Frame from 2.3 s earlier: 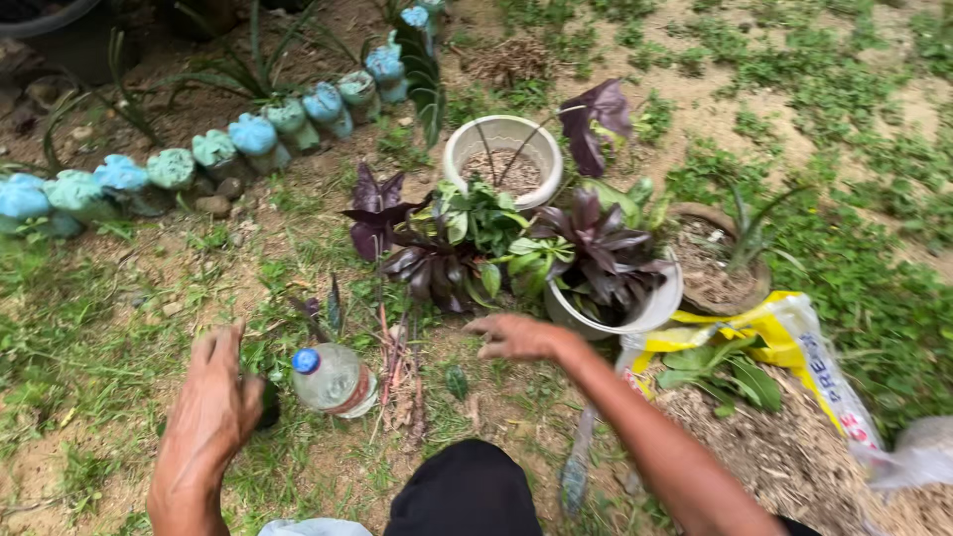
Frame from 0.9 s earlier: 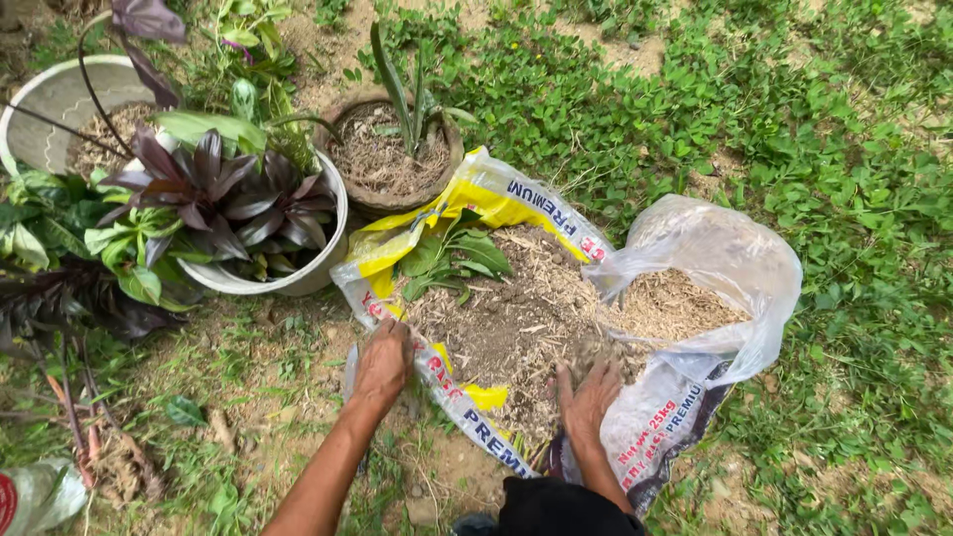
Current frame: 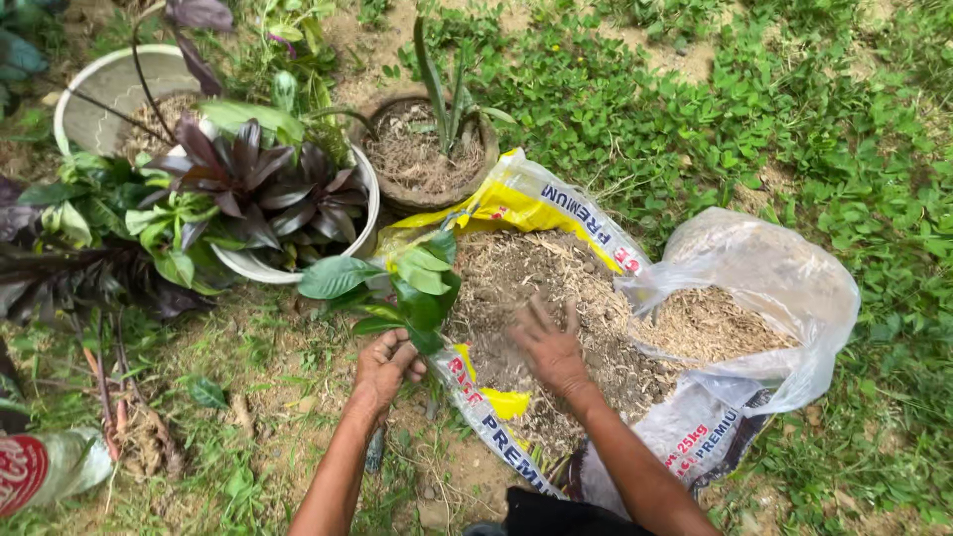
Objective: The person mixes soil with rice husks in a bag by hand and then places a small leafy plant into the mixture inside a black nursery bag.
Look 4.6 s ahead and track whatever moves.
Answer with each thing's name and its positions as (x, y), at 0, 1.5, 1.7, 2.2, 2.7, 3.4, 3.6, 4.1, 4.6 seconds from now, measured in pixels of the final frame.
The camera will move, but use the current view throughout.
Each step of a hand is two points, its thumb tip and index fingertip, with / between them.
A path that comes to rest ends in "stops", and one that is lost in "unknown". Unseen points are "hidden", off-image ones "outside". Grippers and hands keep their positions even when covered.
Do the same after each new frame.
green leafy plant cuttings: (399, 292) (421, 277) (438, 275) (432, 277) (429, 285) (473, 247) (442, 257) (403, 277) (414, 272)
left hand: (412, 342)/(417, 334) (421, 325)/(426, 318) (446, 324)/(450, 316) (434, 327)/(438, 322) (431, 329)/(436, 323) (477, 294)/(482, 287) (441, 307)/(445, 297) (409, 322)/(413, 314) (418, 318)/(422, 312)
right hand: (503, 351)/(491, 320) (684, 291)/(725, 283) (662, 303)/(698, 295) (657, 285)/(724, 264) (641, 307)/(691, 280) (615, 308)/(621, 289) (550, 289)/(571, 256) (495, 319)/(514, 273) (563, 335)/(553, 301)

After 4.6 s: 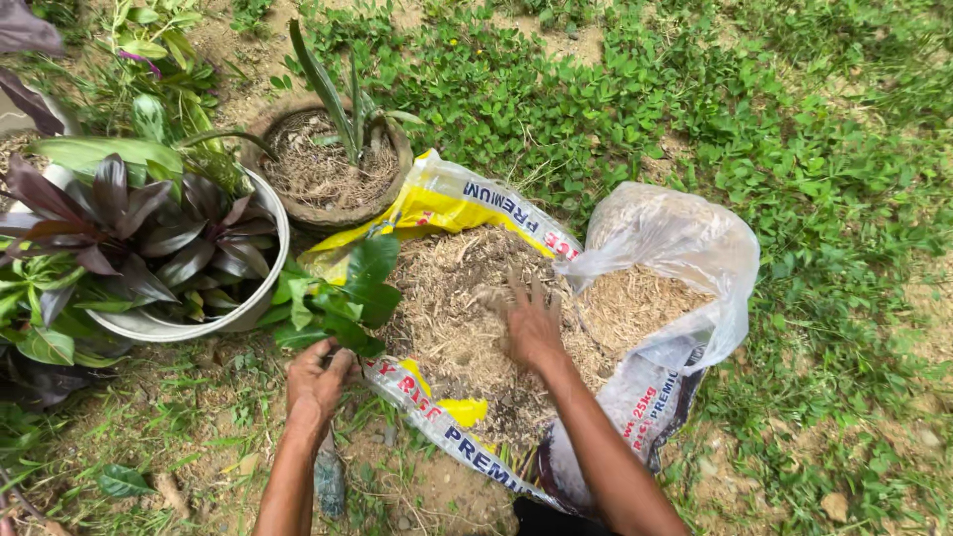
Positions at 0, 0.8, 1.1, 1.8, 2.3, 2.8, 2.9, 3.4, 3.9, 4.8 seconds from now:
green leafy plant cuttings: (335, 302) (326, 330) stops
left hand: (348, 353)/(351, 345) (459, 277)/(443, 247) (484, 263)/(460, 246) (506, 369)/(441, 323) (483, 299)/(467, 295) (511, 259)/(491, 258) (510, 274)/(489, 265) (486, 432)/(496, 422) (502, 347)/(505, 321) (525, 246)/(504, 237)
right hand: (505, 338)/(489, 306) (479, 267)/(495, 259) (491, 329)/(496, 311) (580, 339)/(590, 344) (520, 317)/(541, 320) (524, 250)/(531, 253) (514, 251)/(514, 239) (531, 460)/(510, 439) (538, 377)/(529, 364) (568, 312)/(577, 321)

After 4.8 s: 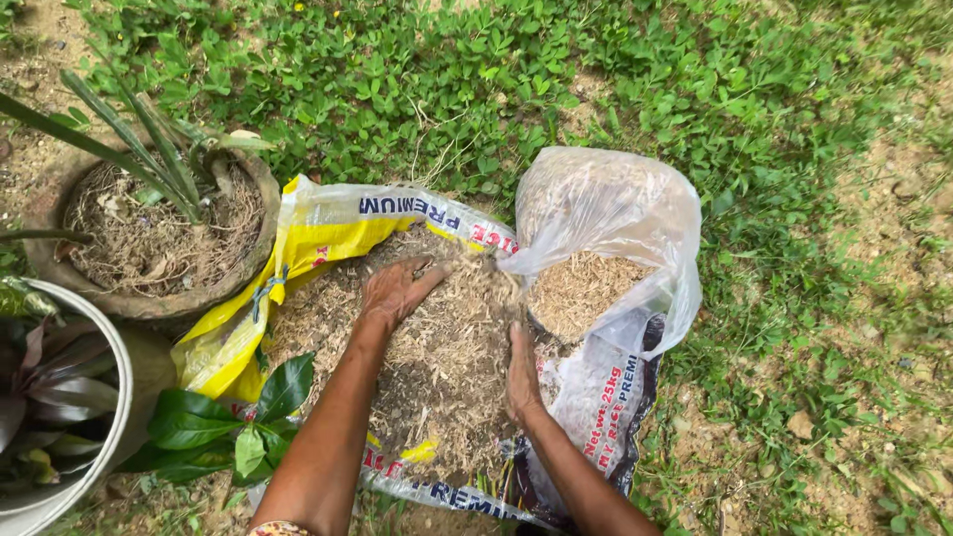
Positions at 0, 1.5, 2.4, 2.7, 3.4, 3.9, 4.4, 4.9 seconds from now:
soil and rice husk mixture: (420, 357) (417, 376) (441, 385) (430, 400) (424, 396) (416, 392) (423, 381) (430, 393)
left hand: (449, 272)/(423, 258) (427, 391)/(418, 332) (457, 433)/(455, 407) (506, 477)/(502, 452) (507, 440)/(498, 388) (454, 398)/(424, 354) (415, 377)/(420, 332) (470, 366)/(467, 343)
right hand: (516, 330)/(527, 326) (480, 421)/(468, 385) (500, 442)/(492, 410) (500, 413)/(470, 417) (501, 395)/(479, 393) (479, 355)/(467, 373) (492, 374)/(480, 376) (505, 350)/(499, 370)

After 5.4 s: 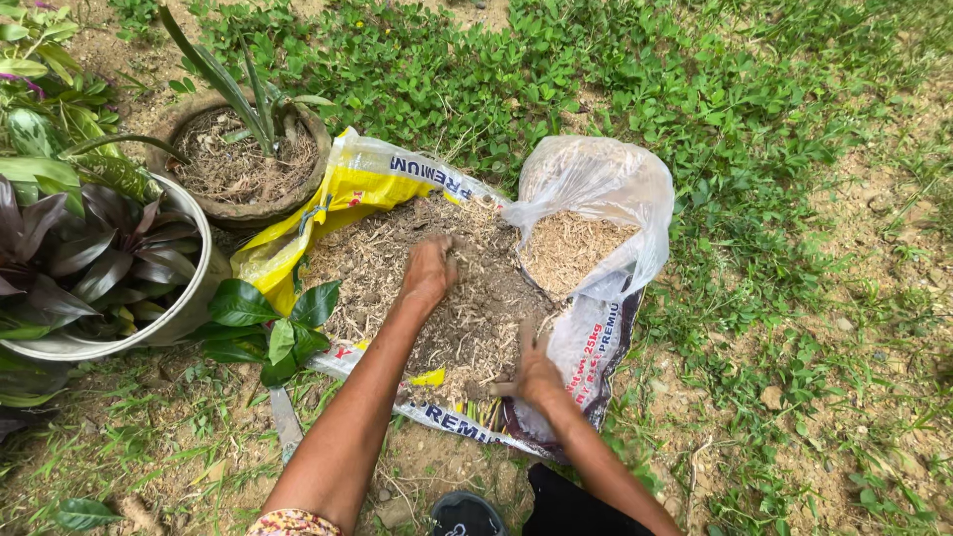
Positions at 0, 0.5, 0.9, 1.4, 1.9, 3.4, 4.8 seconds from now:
soil and rice husk mixture: (432, 295) (431, 296) (425, 290) (429, 297) (428, 290) (420, 280) (416, 292)
left hand: (443, 265)/(462, 246) (447, 290)/(442, 284) (421, 354)/(441, 338) (445, 306)/(446, 299) (470, 298)/(463, 295) (410, 347)/(409, 340) (470, 219)/(452, 210)
right hand: (495, 396)/(530, 321) (501, 343)/(503, 295) (517, 345)/(514, 313) (517, 307)/(520, 298) (499, 311)/(496, 316) (528, 248)/(541, 217) (485, 243)/(499, 246)

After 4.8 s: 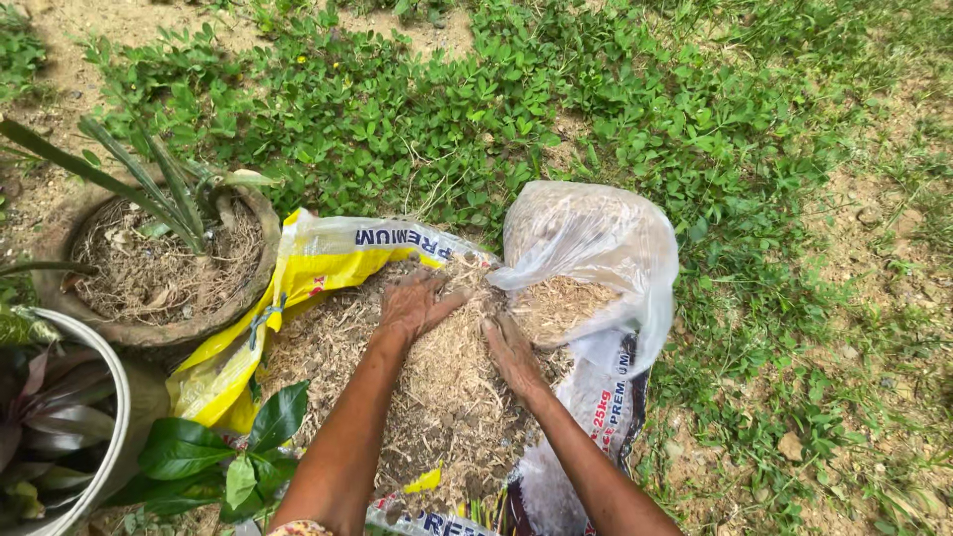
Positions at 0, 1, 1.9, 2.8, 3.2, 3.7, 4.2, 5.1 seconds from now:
soil and rice husk mixture: (410, 380) (413, 380) (411, 368) (412, 382) (422, 387) (426, 390) (418, 379) (411, 432)
left hand: (468, 290)/(443, 270) (364, 318)/(333, 301) (377, 345)/(374, 346) (424, 350)/(419, 332) (383, 379)/(366, 372) (420, 343)/(414, 341) (499, 300)/(466, 270) (420, 475)/(447, 428)
right hand: (490, 321)/(502, 310) (519, 371)/(538, 357) (481, 321)/(487, 311) (477, 337)/(470, 339) (406, 494)/(387, 448) (497, 429)/(461, 411) (508, 422)/(552, 380) (491, 480)/(464, 440)

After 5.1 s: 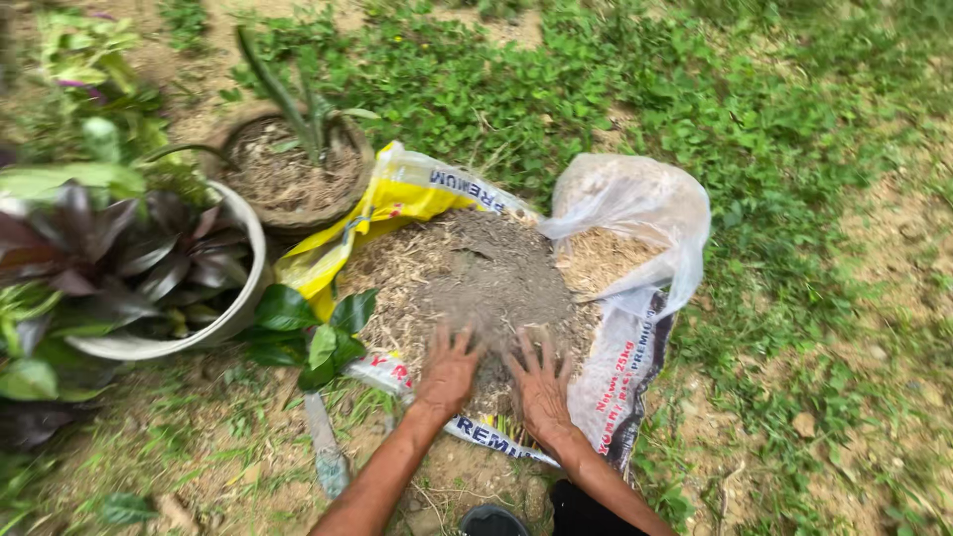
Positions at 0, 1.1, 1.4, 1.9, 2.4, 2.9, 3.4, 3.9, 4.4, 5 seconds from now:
soil and rice husk mixture: (469, 298) (315, 447) stops
small white plastic bag of black nursery bags: hidden outside outside outside outside outside (114, 486) (141, 468) (144, 447) (176, 430)
left hand: (463, 373)/(488, 340) (349, 395)/(364, 338) (157, 492)/(166, 430) outside outside (160, 453)/(154, 442) (198, 484)/(163, 437) (183, 494)/(182, 518) (186, 457)/(128, 436) (156, 446)/(138, 434)
right hand: (520, 385)/(502, 347) (409, 360)/(388, 345) (255, 435)/(195, 415) outside outside (223, 485)/(229, 479) (180, 452)/(146, 441) (242, 449)/(158, 406) (236, 444)/(193, 410) (247, 452)/(237, 448)

